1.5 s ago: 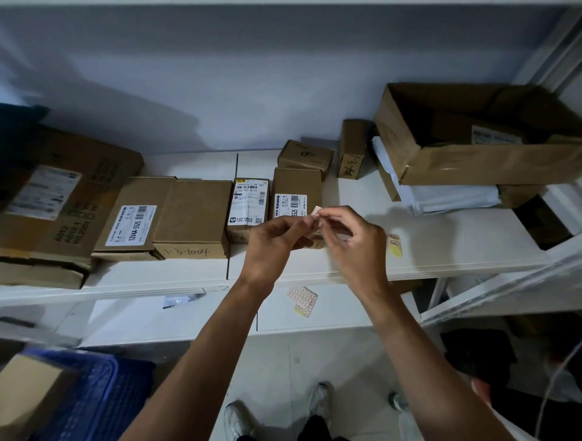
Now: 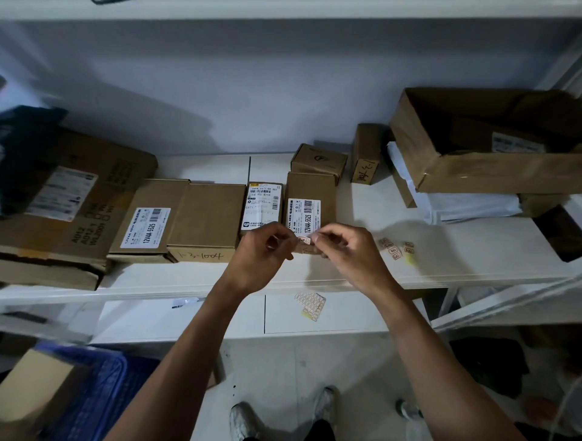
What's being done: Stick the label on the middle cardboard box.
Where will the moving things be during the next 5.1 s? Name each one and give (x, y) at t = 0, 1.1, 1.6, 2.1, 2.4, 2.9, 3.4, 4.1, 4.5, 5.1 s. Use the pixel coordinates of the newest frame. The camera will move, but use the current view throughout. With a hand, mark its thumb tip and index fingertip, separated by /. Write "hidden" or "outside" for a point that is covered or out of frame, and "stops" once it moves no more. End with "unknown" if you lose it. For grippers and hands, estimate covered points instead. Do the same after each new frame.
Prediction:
small red-and-white sticker label: (306, 240) (277, 229) (276, 224) (275, 223) (279, 224) (276, 221) (276, 219) (276, 224) stops
yellow label backing strip: (296, 240) (265, 233) (225, 219) (232, 220) (225, 223) (219, 214) stops
left hand: (292, 240)/(294, 244) (262, 239)/(265, 236) (222, 227)/(222, 224) (228, 212)/(226, 207) (219, 218)/(224, 214) (263, 217)/(265, 216) (269, 221)/(269, 226) (267, 228)/(265, 225) (262, 226)/(262, 226) (269, 228)/(260, 225)
right hand: (313, 237)/(311, 241) (285, 226)/(283, 229) (283, 222)/(281, 229) (282, 222)/(281, 229) (283, 222)/(282, 229) (283, 219)/(282, 223) (283, 217)/(282, 221) (282, 223)/(280, 228) stops

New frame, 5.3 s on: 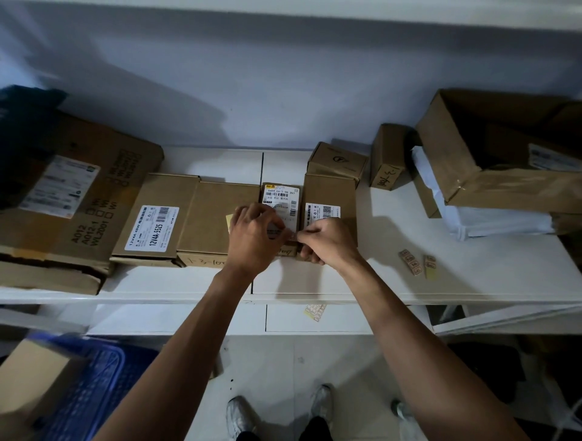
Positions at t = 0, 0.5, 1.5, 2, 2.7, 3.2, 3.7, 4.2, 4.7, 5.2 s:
yellow label backing strip: (229, 220) (229, 218) (233, 226) (230, 224) (234, 222) (226, 215) (216, 206) (221, 208) (220, 220) (221, 224)
left hand: (287, 234)/(276, 231) (279, 234)/(277, 228) (226, 233)/(229, 220) (220, 241)/(223, 222) (222, 241)/(225, 222) (225, 235)/(223, 223) (212, 227)/(214, 226) (215, 229)/(219, 227) stops
right hand: (299, 237)/(297, 241) (293, 233)/(305, 233) (240, 228)/(245, 225) (235, 229)/(243, 220) (233, 227)/(244, 232) (227, 223)/(227, 230) (223, 207)/(221, 220) (226, 219)/(221, 215) (223, 225)/(224, 219) (225, 222)/(225, 224)

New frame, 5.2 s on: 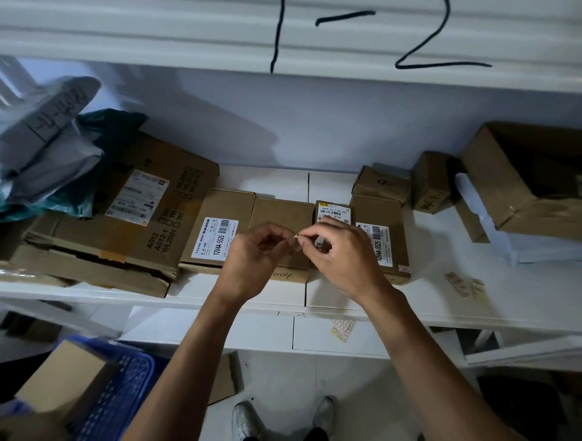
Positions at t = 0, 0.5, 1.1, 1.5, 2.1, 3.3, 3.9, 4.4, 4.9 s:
small red-and-white sticker label: (296, 236) (306, 231) (296, 231) (292, 238) (291, 243) (304, 241) (304, 257) stops
yellow label backing strip: (295, 237) (295, 234) (293, 228) hidden hidden (287, 234) (277, 231) (271, 231) (271, 230)
left hand: (292, 243)/(293, 241) (287, 238)/(287, 236) (291, 231)/(298, 240) (288, 241)/(293, 250) (285, 251)/(289, 253) (276, 241)/(286, 235) (282, 250)/(277, 238) (285, 253)/(271, 236) (296, 254)/(273, 235)
right hand: (301, 236)/(299, 238) (312, 230)/(309, 232) (303, 233)/(301, 231) (307, 231)/(302, 232) (299, 242)/(298, 245) (311, 241)/(309, 243) (312, 256)/(309, 262) (307, 258)/(306, 263) (310, 260)/(308, 266)

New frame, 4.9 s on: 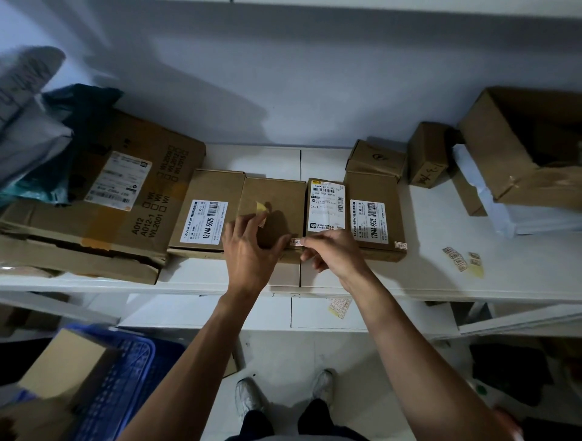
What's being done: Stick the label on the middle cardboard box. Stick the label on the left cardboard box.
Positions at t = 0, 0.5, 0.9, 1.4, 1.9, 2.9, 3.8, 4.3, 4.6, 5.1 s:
small red-and-white sticker label: hidden hidden hidden hidden hidden (298, 226) (289, 217) (287, 218) (283, 228) (270, 221)
yellow label backing strip: (262, 211) (262, 211) (261, 210) (261, 210) (252, 212) (291, 208) (283, 205) (274, 207) (274, 228) (266, 223)
left hand: (289, 235)/(264, 216) (291, 237)/(264, 215) (290, 238)/(264, 216) (294, 238)/(264, 216) (246, 223)/(252, 216) (284, 223)/(291, 228) (278, 214)/(285, 218) (278, 218)/(281, 226) (267, 226)/(269, 218) (268, 226)/(269, 230)
right hand: (303, 241)/(302, 247) (303, 241)/(301, 245) (302, 241)/(301, 246) (302, 239)/(304, 244) (310, 230)/(310, 235) (298, 205)/(296, 214) (296, 214)/(294, 222) (293, 210)/(290, 216) (285, 221)/(282, 227) (274, 219)/(278, 219)

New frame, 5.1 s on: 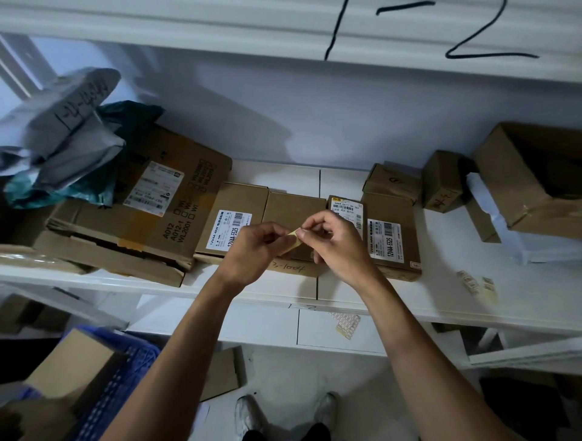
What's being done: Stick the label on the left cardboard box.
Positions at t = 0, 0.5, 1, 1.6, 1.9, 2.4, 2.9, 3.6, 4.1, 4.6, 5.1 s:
small red-and-white sticker label: (296, 233) (290, 235) (294, 233) (298, 232) (313, 225) (304, 232) (313, 230) (289, 244) (254, 234) (247, 242) (258, 229)
yellow label backing strip: (293, 235) (288, 236) (291, 238) (293, 237) (284, 238) hidden hidden hidden (219, 234) (220, 237) (220, 239)
left hand: (294, 238)/(295, 242) (286, 238)/(287, 241) (288, 235)/(290, 238) (289, 235)/(293, 238) (279, 235)/(283, 228) (299, 226)/(310, 238) (302, 233)/(306, 235) (278, 239)/(281, 242) (232, 230)/(238, 228) (214, 239)/(224, 235) (213, 239)/(220, 235)
right hand: (300, 231)/(304, 231) (294, 235)/(292, 237) (298, 231)/(296, 235) (301, 229)/(299, 233) (316, 225)/(313, 226) (308, 228)/(304, 227) (322, 230)/(315, 229) (296, 242)/(295, 247) (262, 232)/(261, 239) (256, 237)/(254, 242) (265, 228)/(263, 231)

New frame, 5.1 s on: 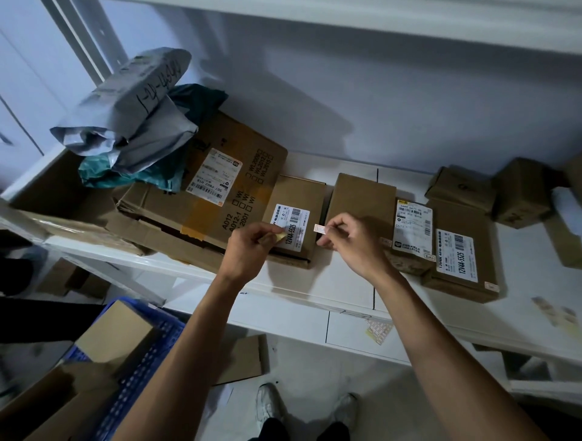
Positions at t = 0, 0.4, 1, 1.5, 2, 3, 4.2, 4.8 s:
small red-and-white sticker label: (320, 229) (328, 219) (318, 244) (317, 240) (320, 243) (317, 250) stops
yellow label backing strip: (280, 236) (288, 243) hidden hidden hidden (289, 239) (289, 237) (286, 225)
plain brown cardboard box with handwriting: (363, 207) (371, 197) (370, 201) stops
small narrow box with white shipping label: (414, 233) (420, 223) stops
left hand: (272, 235)/(280, 232) (285, 241)/(289, 238) (308, 239)/(308, 237) (308, 237)/(308, 239) (309, 241)/(313, 239) (302, 244)/(296, 233) (294, 240)/(295, 234) (284, 227)/(278, 215)
right hand: (327, 229)/(325, 232) (335, 218)/(333, 222) (327, 240)/(323, 245) (324, 241)/(321, 242) (325, 243)/(323, 247) (321, 249)/(319, 254) (322, 245)/(324, 254) (349, 253)/(344, 259)

